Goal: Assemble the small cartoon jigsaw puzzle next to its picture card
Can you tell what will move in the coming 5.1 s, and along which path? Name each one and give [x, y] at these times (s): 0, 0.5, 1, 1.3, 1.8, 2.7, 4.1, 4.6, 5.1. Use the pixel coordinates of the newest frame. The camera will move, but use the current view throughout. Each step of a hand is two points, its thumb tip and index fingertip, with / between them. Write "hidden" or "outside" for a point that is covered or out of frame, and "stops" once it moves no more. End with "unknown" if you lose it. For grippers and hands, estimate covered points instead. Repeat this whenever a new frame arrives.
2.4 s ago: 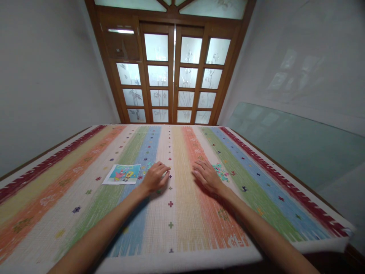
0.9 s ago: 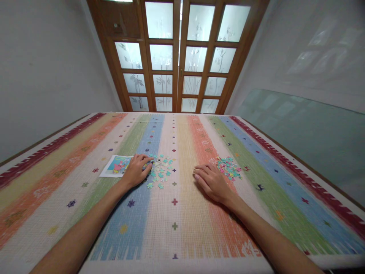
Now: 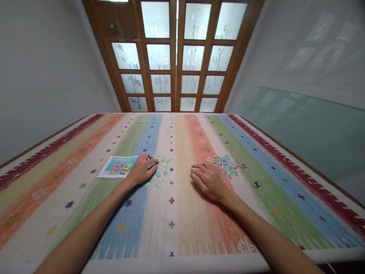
small jigsaw piece: hidden hidden hidden [158, 162] [171, 172] [184, 188] [185, 191] [186, 189] [188, 189]
small jigsaw piece: hidden hidden hidden hidden hidden [156, 161] [166, 169] [182, 186] [184, 189]
left hand: [156, 165]/[159, 164] [157, 165]/[158, 164] [157, 165]/[160, 163] [157, 164]/[158, 163] [170, 171]/[169, 169] [156, 162]/[156, 161] [166, 166]/[166, 167] [183, 187]/[180, 186] [180, 191]/[184, 191]
right hand: [194, 176]/[191, 177] [193, 176]/[191, 177] [193, 175]/[191, 177] [193, 175]/[190, 177] [187, 183]/[184, 175] [183, 192]/[184, 190] [187, 188]/[182, 179] [185, 191]/[184, 190] [188, 193]/[187, 189]

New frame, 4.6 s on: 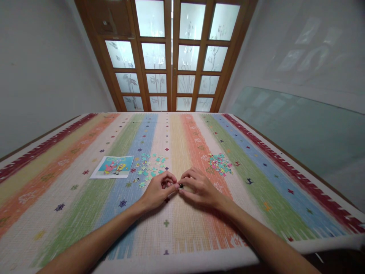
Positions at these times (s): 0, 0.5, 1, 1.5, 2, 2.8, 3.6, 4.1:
left hand: [178, 186]/[175, 184] [175, 190]/[179, 190] [176, 195]/[181, 194] [176, 196]/[181, 194] [176, 195]/[180, 194] [176, 195]/[181, 194] [175, 193]/[178, 192] [136, 182]/[134, 182]

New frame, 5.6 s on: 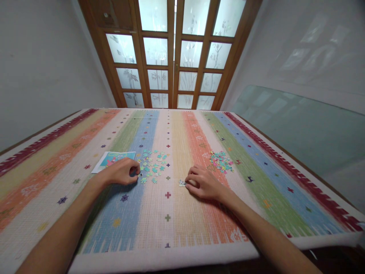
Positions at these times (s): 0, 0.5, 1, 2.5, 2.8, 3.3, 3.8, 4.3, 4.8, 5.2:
small jigsaw piece: [139, 174] [138, 174] [138, 173] [185, 182] stops
left hand: [134, 178]/[135, 178] [135, 177]/[135, 176] [133, 177]/[133, 176] [178, 193]/[184, 191] stops

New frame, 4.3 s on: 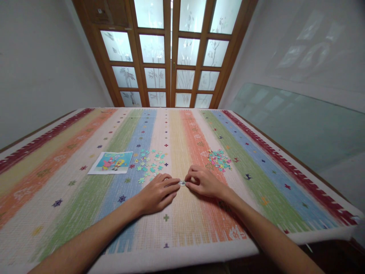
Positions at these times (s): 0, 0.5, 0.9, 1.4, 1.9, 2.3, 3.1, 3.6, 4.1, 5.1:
small jigsaw piece: hidden hidden hidden hidden hidden [136, 161] [176, 184] stops
left hand: [175, 193]/[182, 190] [175, 194]/[183, 190] [175, 194]/[183, 190] [169, 184]/[176, 181] [134, 164]/[137, 162] [136, 163]/[133, 163] [175, 186]/[175, 186] stops

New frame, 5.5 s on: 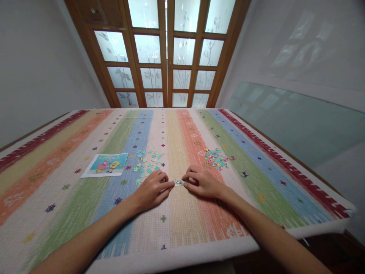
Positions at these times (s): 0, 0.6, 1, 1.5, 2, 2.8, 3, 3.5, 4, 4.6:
left hand: [170, 187]/[176, 186] [171, 188]/[177, 187] [155, 170]/[158, 164] [141, 163]/[145, 162] [135, 159]/[142, 156] [137, 160]/[142, 159] [142, 160]/[145, 157] [157, 160]/[158, 156] [157, 161]/[159, 157] [157, 161]/[160, 158]

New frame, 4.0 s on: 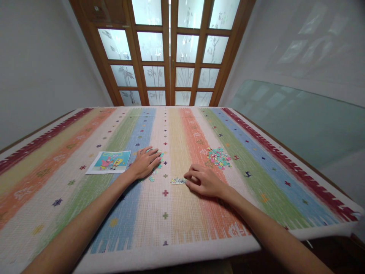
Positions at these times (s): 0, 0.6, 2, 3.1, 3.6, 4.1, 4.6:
small jigsaw piece: hidden [160, 157] [173, 180] [173, 181] [171, 177] [141, 156] [142, 157]
left hand: [159, 159]/[161, 155] [159, 159]/[162, 157] [173, 183]/[175, 182] [173, 184]/[172, 185] [171, 179]/[169, 179] [142, 157]/[140, 158] [142, 158]/[140, 161]

